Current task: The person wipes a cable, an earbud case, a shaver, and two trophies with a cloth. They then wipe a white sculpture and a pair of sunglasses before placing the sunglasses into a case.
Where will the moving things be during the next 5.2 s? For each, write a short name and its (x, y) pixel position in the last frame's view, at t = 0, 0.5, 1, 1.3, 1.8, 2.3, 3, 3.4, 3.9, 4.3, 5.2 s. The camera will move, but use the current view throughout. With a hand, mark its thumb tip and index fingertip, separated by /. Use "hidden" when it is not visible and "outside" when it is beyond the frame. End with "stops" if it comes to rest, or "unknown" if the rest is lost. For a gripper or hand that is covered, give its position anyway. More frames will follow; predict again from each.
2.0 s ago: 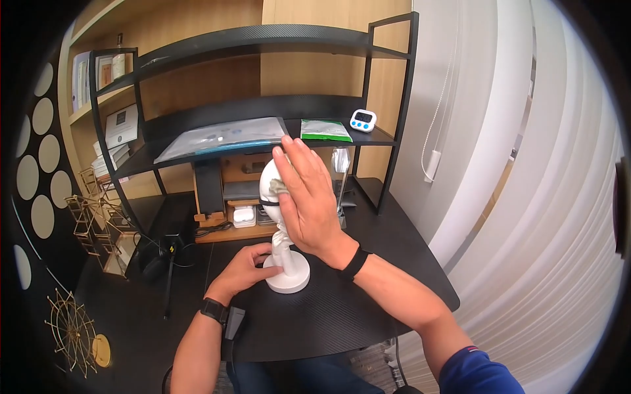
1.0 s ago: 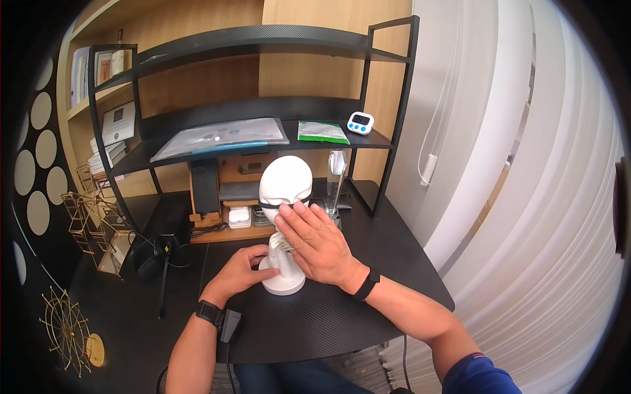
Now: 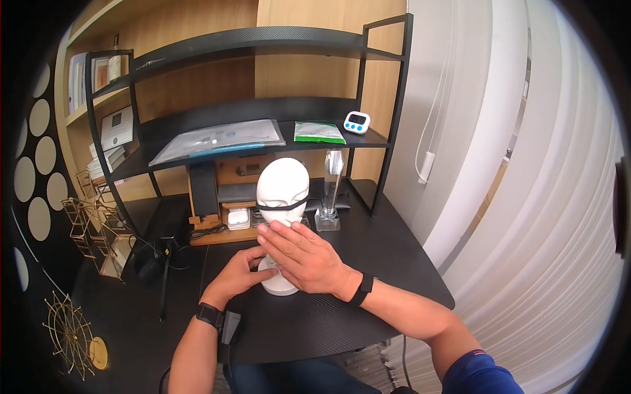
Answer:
small grey-beige cloth: hidden hidden hidden (282, 239) (268, 251) (279, 240) (278, 236) (283, 241) (283, 252) (287, 243) (318, 212)
right hand: (281, 266)/(263, 236) (281, 269)/(269, 244) (285, 263)/(275, 242) (291, 262)/(274, 240) (286, 267)/(270, 252) (296, 249)/(286, 232) (291, 256)/(276, 238) (286, 265)/(273, 249) (285, 273)/(275, 263) (288, 269)/(279, 255) (305, 235)/(302, 228)

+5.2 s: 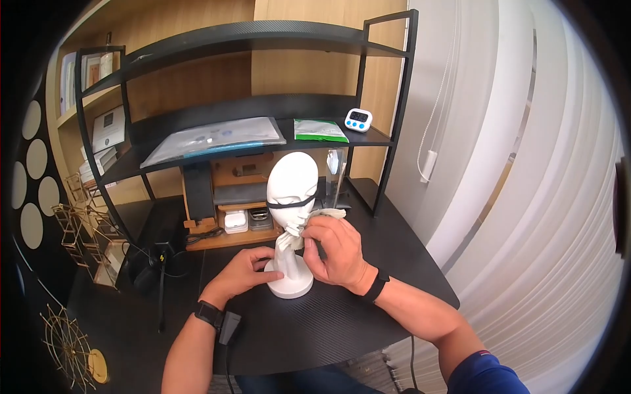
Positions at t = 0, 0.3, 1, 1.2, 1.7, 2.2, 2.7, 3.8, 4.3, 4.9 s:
left hand: (283, 278)/(286, 261) (282, 278)/(286, 260) (283, 278)/(286, 262) (285, 278)/(287, 260) (287, 281)/(290, 259) (286, 283)/(289, 255) (287, 287)/(286, 247) stops
right hand: (309, 239)/(307, 233) (316, 234)/(313, 231) (318, 230)/(318, 230) (316, 233)/(314, 230) (303, 241)/(285, 222) (293, 275)/(276, 249) (289, 287)/(282, 268) (291, 291)/(275, 270) (286, 287)/(299, 265) (286, 285)/(295, 265)

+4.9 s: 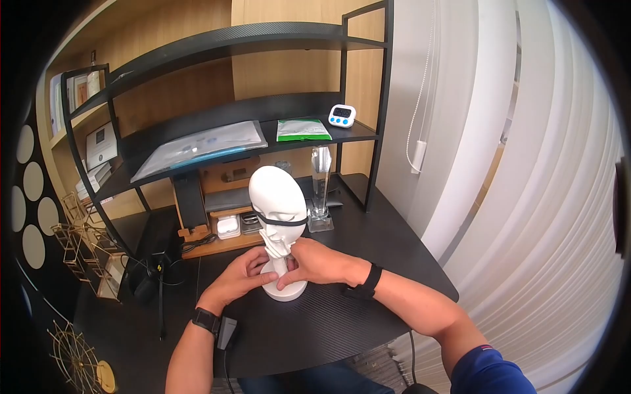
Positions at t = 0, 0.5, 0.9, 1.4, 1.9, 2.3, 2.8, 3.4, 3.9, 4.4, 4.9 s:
white face sculpture: (279, 232) (276, 233) (272, 235) (270, 234) (262, 235) stops
left hand: (278, 276)/(278, 250) (277, 275)/(277, 249) (277, 273)/(278, 250) (276, 273)/(278, 250) (277, 274)/(279, 262) stops
right hand: (277, 287)/(286, 266) (277, 287)/(278, 258) (275, 286)/(272, 246) (280, 284)/(274, 249) (274, 282)/(276, 249) stops

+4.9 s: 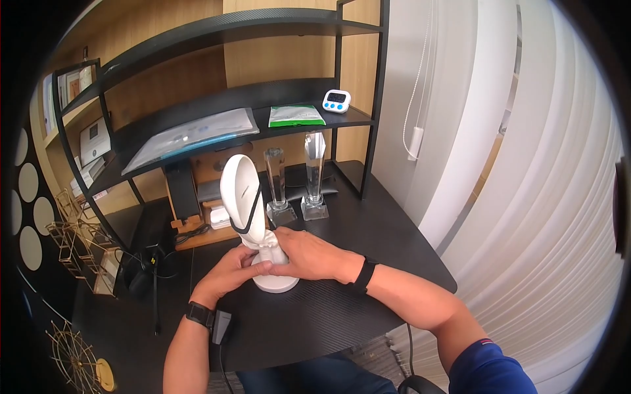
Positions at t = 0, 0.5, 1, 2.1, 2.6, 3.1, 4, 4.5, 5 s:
small grey-beige cloth: hidden hidden hidden hidden hidden (291, 240) (270, 207) (266, 207) (266, 220)
right hand: (267, 270)/(271, 242) (267, 270)/(269, 242) (266, 271)/(270, 242) (267, 271)/(270, 243) (265, 271)/(279, 248) (296, 235)/(292, 232) (279, 259)/(248, 230) (275, 261)/(239, 225) (281, 257)/(259, 244)

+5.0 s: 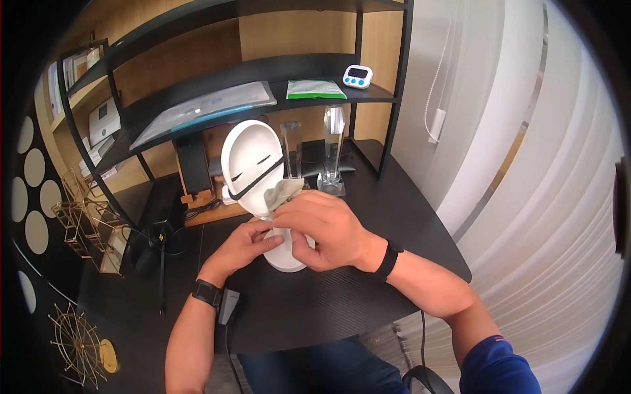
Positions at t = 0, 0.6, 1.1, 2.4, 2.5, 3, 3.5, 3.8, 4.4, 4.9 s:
white face sculpture: (260, 195) (259, 195) (258, 196) (256, 195) (256, 195) (256, 194) (256, 195) (257, 196) (242, 191) (240, 188)
small grey-beige cloth: (282, 193) (280, 223) (280, 236) hidden hidden hidden hidden hidden (332, 250) hidden
left hand: (281, 240)/(286, 230) (269, 235)/(279, 231) (267, 234)/(275, 230) (269, 235)/(276, 232) (270, 235)/(276, 232) (270, 235)/(276, 233) (277, 242)/(279, 230) (285, 244)/(284, 232) (269, 230)/(258, 226) (266, 224)/(252, 226)
right hand: (296, 234)/(274, 218) (296, 250)/(298, 248) (288, 266)/(292, 258) (284, 272)/(285, 262) (284, 272)/(286, 262) (284, 272)/(285, 263) (290, 271)/(292, 267) (304, 227)/(303, 228) (315, 225)/(321, 228) (310, 234)/(316, 232)

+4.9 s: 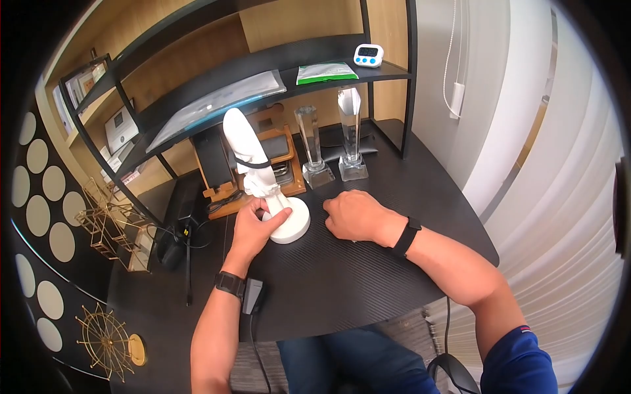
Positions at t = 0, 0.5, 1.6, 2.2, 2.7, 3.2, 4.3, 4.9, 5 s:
left hand: (288, 212)/(274, 214) (290, 215)/(281, 205) stops
right hand: (332, 219)/(339, 217) (330, 224)/(335, 219) (328, 227)/(333, 221) (327, 227)/(332, 221) (326, 227)/(332, 221) (326, 227)/(331, 221) (327, 227)/(332, 221) (361, 140)/(363, 143) (377, 136)/(382, 137)

